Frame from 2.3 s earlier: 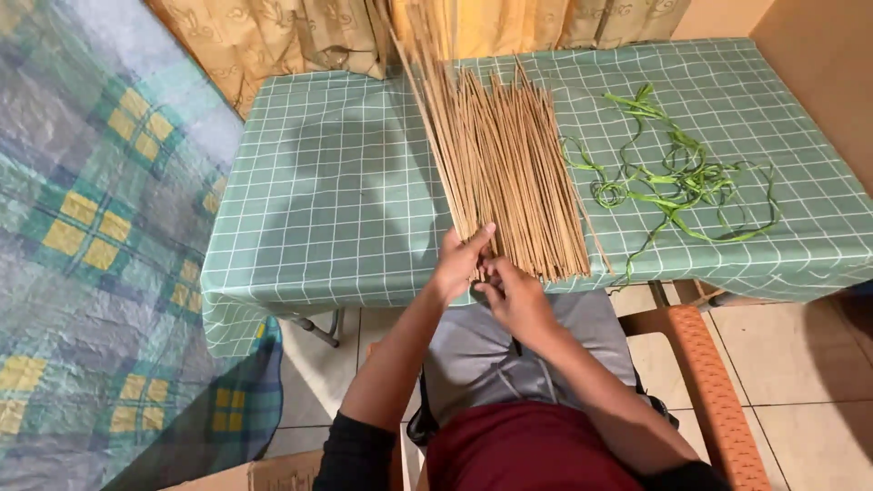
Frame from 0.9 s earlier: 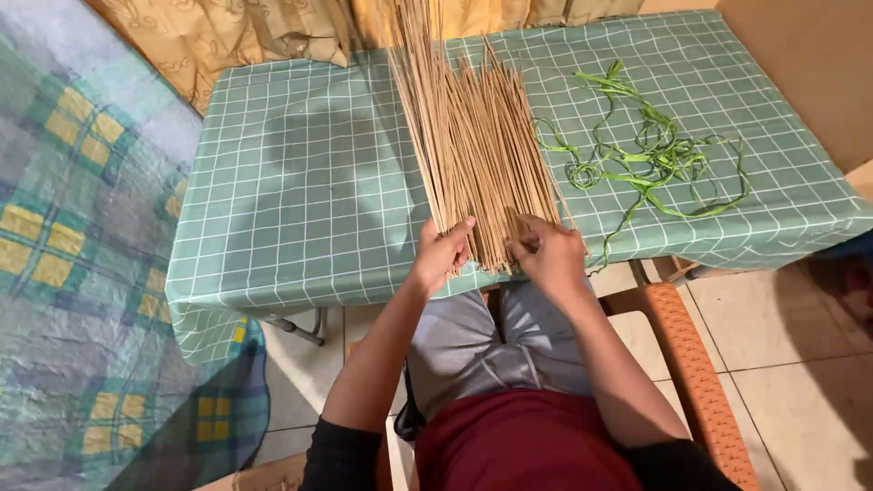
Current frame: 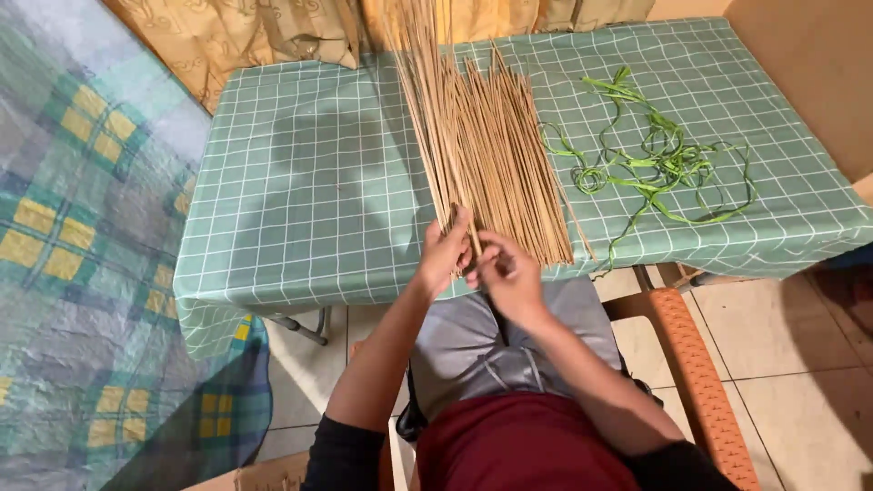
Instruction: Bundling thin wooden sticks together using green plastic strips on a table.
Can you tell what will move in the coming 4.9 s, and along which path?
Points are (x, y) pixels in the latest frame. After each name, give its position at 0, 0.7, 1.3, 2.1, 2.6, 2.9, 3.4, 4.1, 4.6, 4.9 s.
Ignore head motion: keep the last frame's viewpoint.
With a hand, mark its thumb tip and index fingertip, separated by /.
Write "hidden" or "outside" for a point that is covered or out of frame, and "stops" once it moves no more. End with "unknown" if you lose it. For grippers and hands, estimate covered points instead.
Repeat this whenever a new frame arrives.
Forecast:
left hand: (467, 208)/(466, 224) (476, 215)/(465, 230) (479, 221)/(468, 234) (476, 224)/(462, 233) (463, 206)/(465, 228) (453, 210)/(450, 225) (461, 228)/(443, 229) (469, 210)/(463, 228) (477, 217)/(466, 229) (478, 218)/(465, 228)
right hand: (482, 263)/(478, 235) (486, 250)/(484, 243) (521, 245)/(523, 227) (508, 245)/(508, 223) (478, 268)/(479, 242) (464, 276)/(473, 243) (470, 282)/(474, 248) (461, 315)/(473, 234) (479, 325)/(467, 238) (471, 299)/(466, 236)

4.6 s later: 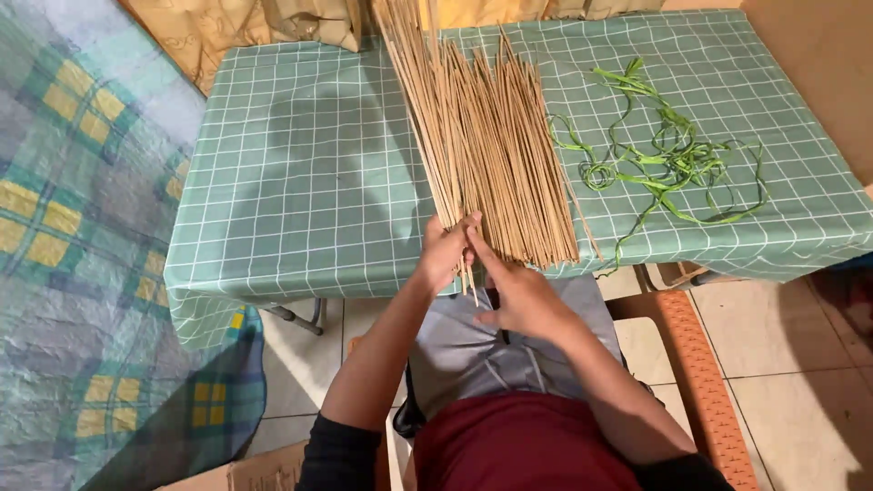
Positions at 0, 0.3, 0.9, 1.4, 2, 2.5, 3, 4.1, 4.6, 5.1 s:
right hand: (480, 324)/(470, 234) (472, 297)/(468, 232) (466, 283)/(475, 225) (528, 214)/(526, 190) (549, 209)/(561, 175) (476, 252)/(486, 220) (462, 266)/(471, 246) (513, 244)/(523, 225) (543, 218)/(553, 196) (532, 236)/(535, 206)

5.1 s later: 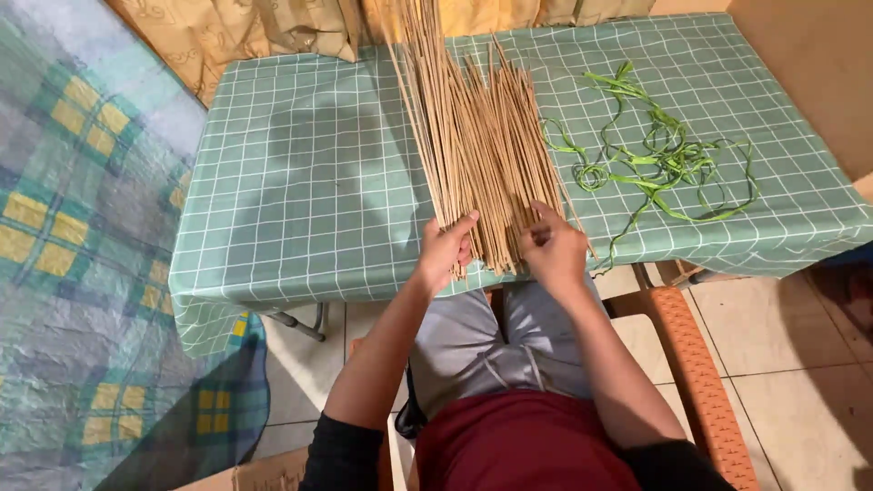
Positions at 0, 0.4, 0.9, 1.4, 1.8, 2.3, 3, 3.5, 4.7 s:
bundle of thin wooden sticks: (436, 134) (436, 135) (423, 135) (432, 134) (562, 126) (533, 138) (586, 155) (498, 136) (431, 135)
green plastic strip: (634, 215) (634, 215) (634, 215) (634, 215) (634, 215) (634, 215) (634, 215) (614, 225) (519, 195)
left hand: (477, 211)/(461, 220) (470, 204)/(463, 228) (470, 212)/(460, 223) (484, 206)/(465, 214) (529, 269)/(530, 262) (550, 286)/(550, 267) (550, 305)/(525, 301) (523, 255)/(496, 266) (485, 236)/(471, 256)
right hand: (529, 235)/(532, 205) (517, 227)/(534, 194) (465, 264)/(468, 251) (475, 246)/(492, 224) (522, 153)/(512, 145) (501, 189)/(505, 178) (582, 221)/(575, 191) (622, 208)/(623, 207) (602, 98)/(594, 103)

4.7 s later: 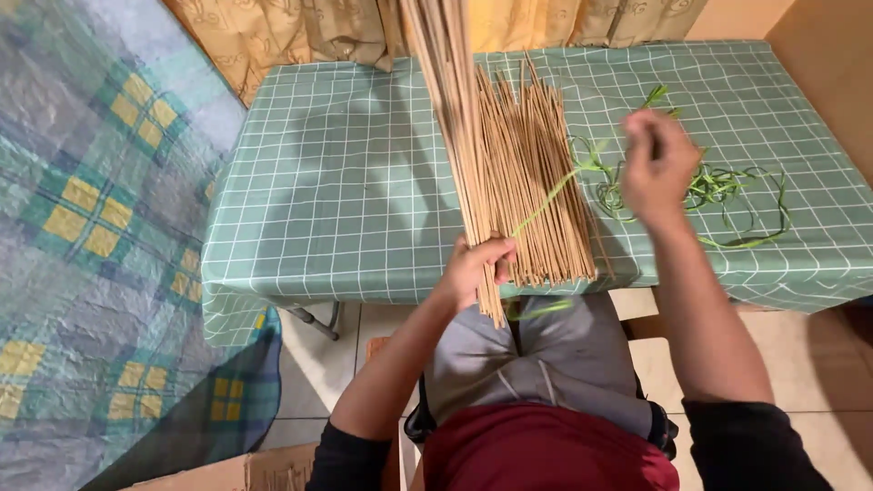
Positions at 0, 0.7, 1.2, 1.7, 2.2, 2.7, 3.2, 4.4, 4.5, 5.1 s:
bundle of thin wooden sticks: (461, 143) (491, 144) (479, 143) (399, 188) (339, 229) (320, 228) (301, 264) (311, 247) (278, 268) (297, 261)
green plastic strip: (543, 207) (531, 219) (512, 228) (518, 172) (474, 187) (508, 209) (480, 202) (491, 222) (485, 219) (515, 232)
left hand: (506, 245)/(491, 264) (513, 244)/(488, 265) (508, 241)/(485, 259) (496, 219)/(501, 249) (463, 198)/(475, 218) (493, 217)/(497, 204) (466, 211)/(475, 218) (473, 221)/(480, 236) (476, 216)/(477, 230) (502, 237)/(505, 251)
right hand: (633, 116)/(624, 121) (623, 180)/(628, 144) (553, 217)/(536, 217) (546, 221)/(542, 218) (501, 259)/(493, 250) (532, 222)/(523, 223) (494, 294)/(480, 293) (511, 294)/(489, 291) (508, 285)/(509, 294) (554, 274)/(544, 277)

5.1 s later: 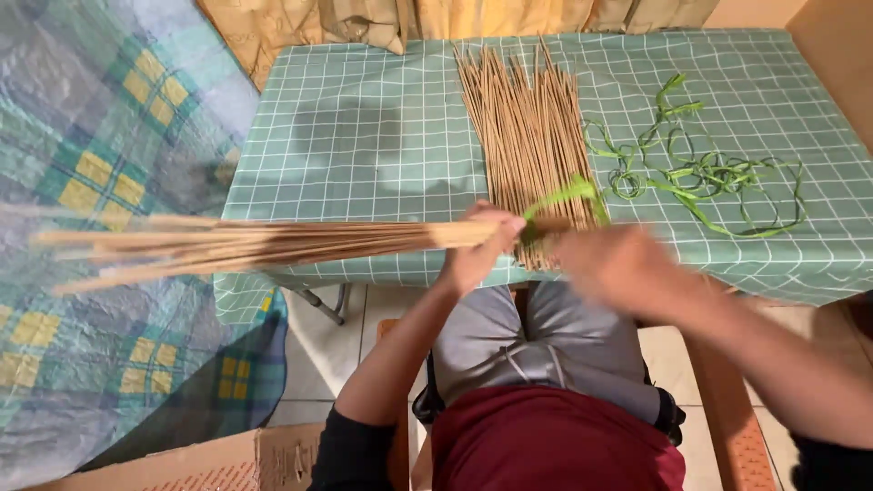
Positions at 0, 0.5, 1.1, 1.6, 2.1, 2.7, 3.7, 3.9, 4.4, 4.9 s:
bundle of thin wooden sticks: (314, 241) (358, 219) (343, 223) (342, 220) (384, 223) (328, 212) (313, 220) (316, 229) (321, 204) (319, 194)
green plastic strip: (532, 218) (528, 235) (526, 224) (538, 238) (524, 243) (526, 230) (518, 225) (522, 227) (519, 237) (514, 243)
left hand: (518, 222)/(520, 237) (513, 224)/(515, 231) (514, 217)/(509, 228) (533, 232)/(529, 254) (512, 225)/(526, 232) (515, 221)/(514, 213) (523, 230)/(525, 222) (538, 238)/(537, 230) (533, 225)/(529, 222) (523, 228)/(521, 229)
right hand: (569, 262)/(558, 264) (531, 304)/(540, 311) (562, 244)/(586, 266) (538, 282)/(551, 285) (528, 284)/(523, 285) (528, 218)/(527, 212) (528, 228)/(541, 215) (534, 227)/(548, 213) (530, 233)/(523, 221) (529, 239)/(533, 228)

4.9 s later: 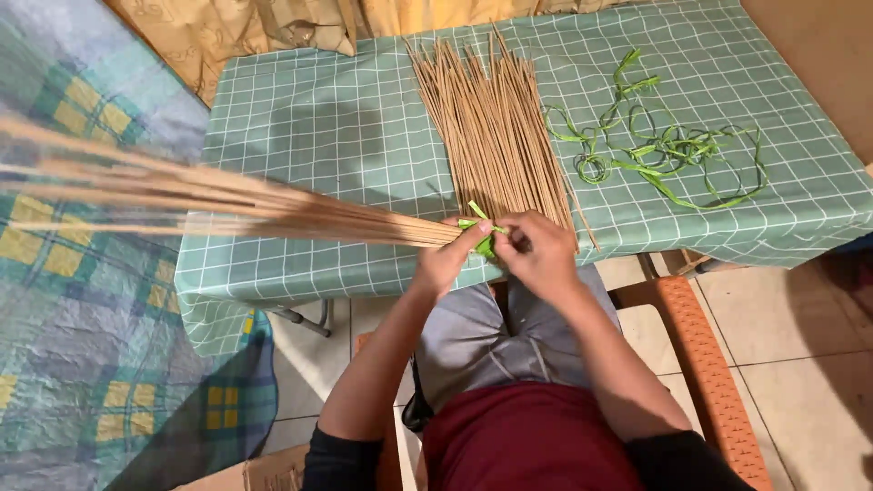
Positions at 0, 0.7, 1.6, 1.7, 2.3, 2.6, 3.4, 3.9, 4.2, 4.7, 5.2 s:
bundle of thin wooden sticks: (273, 211) (282, 231) (312, 214) (308, 210) (361, 163) (460, 125) (602, 114) (606, 133) stops
green plastic strip: (484, 237) (499, 240) (492, 245) (489, 243) (513, 274) hidden hidden (627, 211) stops
left hand: (490, 223)/(489, 223) (503, 238)/(502, 235) (467, 222)/(461, 219) (468, 220)/(464, 221) (494, 254)/(489, 249) (500, 243)/(501, 226) (467, 218)/(469, 218) (467, 218)/(469, 216) (472, 210)/(477, 212) (478, 198)/(490, 200) (501, 190)/(502, 192)
right hand: (497, 233)/(499, 222) (508, 223)/(505, 219) (548, 210)/(550, 179) (542, 215)/(545, 181) (498, 265)/(494, 217) (540, 240)/(536, 201) (605, 191)/(621, 168) (539, 209)/(548, 201) (554, 202)/(557, 183) (553, 200)/(550, 170) (497, 226)/(502, 192)

